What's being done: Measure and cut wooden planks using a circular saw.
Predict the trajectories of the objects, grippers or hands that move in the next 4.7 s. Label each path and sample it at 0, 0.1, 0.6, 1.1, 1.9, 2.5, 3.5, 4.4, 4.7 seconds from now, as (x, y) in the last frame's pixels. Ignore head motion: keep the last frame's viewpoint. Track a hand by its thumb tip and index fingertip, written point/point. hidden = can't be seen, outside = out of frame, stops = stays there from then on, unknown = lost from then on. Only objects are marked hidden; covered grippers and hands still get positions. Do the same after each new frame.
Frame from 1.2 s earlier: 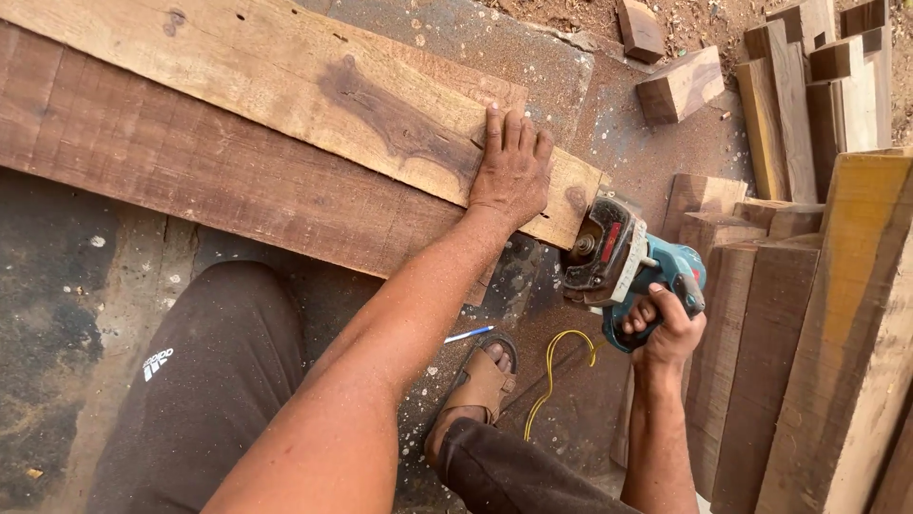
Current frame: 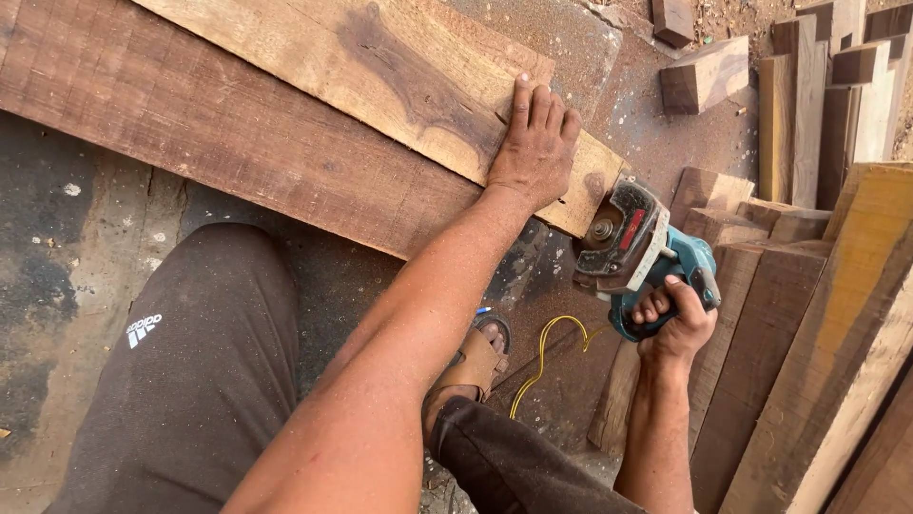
teal circular saw with yellow cord: (643, 257) (641, 258) (630, 271) (635, 250) (633, 244) (622, 253) (639, 223) (644, 213) (647, 205)
left hand: (565, 145)/(563, 105) (569, 141)/(563, 103) (565, 135)/(562, 93) (560, 135)/(563, 91) (556, 136)/(560, 91) (560, 120)/(553, 83) (557, 121)/(555, 80) (547, 128)/(555, 86) (548, 127)/(553, 86)
right hand: (674, 280)/(672, 285) (670, 280)/(668, 287) (657, 300)/(654, 300) (666, 276)/(662, 284) (666, 268)/(664, 275) (647, 281)/(645, 287) (667, 246)/(665, 253) (671, 233)/(668, 245) (675, 223)/(672, 234)

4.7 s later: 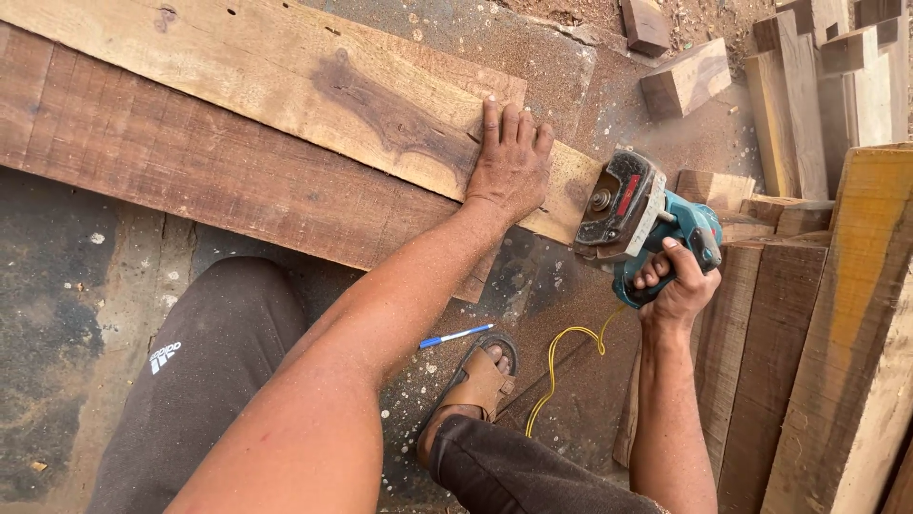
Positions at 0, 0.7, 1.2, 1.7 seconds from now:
teal circular saw with yellow cord: (643, 224) (782, 202) (721, 413) (611, 400)
left hand: (540, 158)/(540, 121) (555, 159)/(549, 127) (585, 155)/(582, 120) (584, 148)/(593, 99)
right hand: (672, 240)/(672, 251) (805, 251)/(808, 239) (713, 469)/(709, 468) (603, 446)/(595, 449)

